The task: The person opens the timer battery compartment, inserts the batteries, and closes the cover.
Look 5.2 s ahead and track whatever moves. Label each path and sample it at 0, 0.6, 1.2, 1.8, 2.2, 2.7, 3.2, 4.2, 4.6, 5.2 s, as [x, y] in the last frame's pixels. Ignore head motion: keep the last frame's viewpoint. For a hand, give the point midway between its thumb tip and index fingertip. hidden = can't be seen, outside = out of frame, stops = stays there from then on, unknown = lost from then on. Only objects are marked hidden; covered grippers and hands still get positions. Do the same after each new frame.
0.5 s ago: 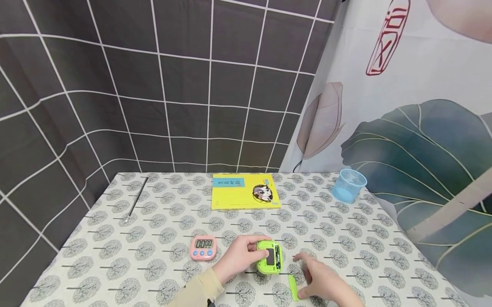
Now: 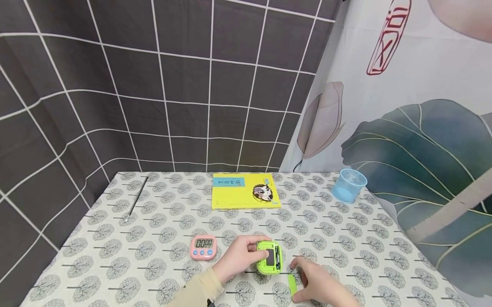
green digital timer: [269, 257] [269, 257] [269, 259] [271, 261] [271, 262] [273, 264] [276, 265] [276, 259] [277, 266] [279, 268]
green battery cover: [293, 287] [291, 282] [286, 267] [282, 262] [281, 263] [282, 266] [285, 267] hidden hidden hidden
left hand: [274, 248] [274, 249] [274, 250] [275, 252] [276, 254] [279, 256] [282, 257] [278, 260] [280, 267] [281, 269]
right hand: [294, 288] [291, 281] [288, 264] [284, 255] [283, 259] [284, 268] [287, 268] [282, 268] [281, 274] [278, 275]

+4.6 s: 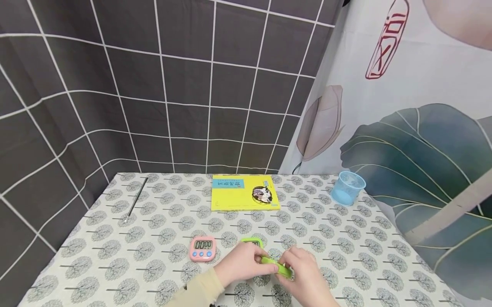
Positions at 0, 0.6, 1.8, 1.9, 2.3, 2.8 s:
green digital timer: [277, 267] [278, 269] [287, 262] [288, 261] [289, 255] [290, 250]
left hand: [279, 268] [280, 271] [288, 263] [288, 262] stops
right hand: [280, 275] [278, 276] [295, 266] [297, 264] [297, 260] [299, 255]

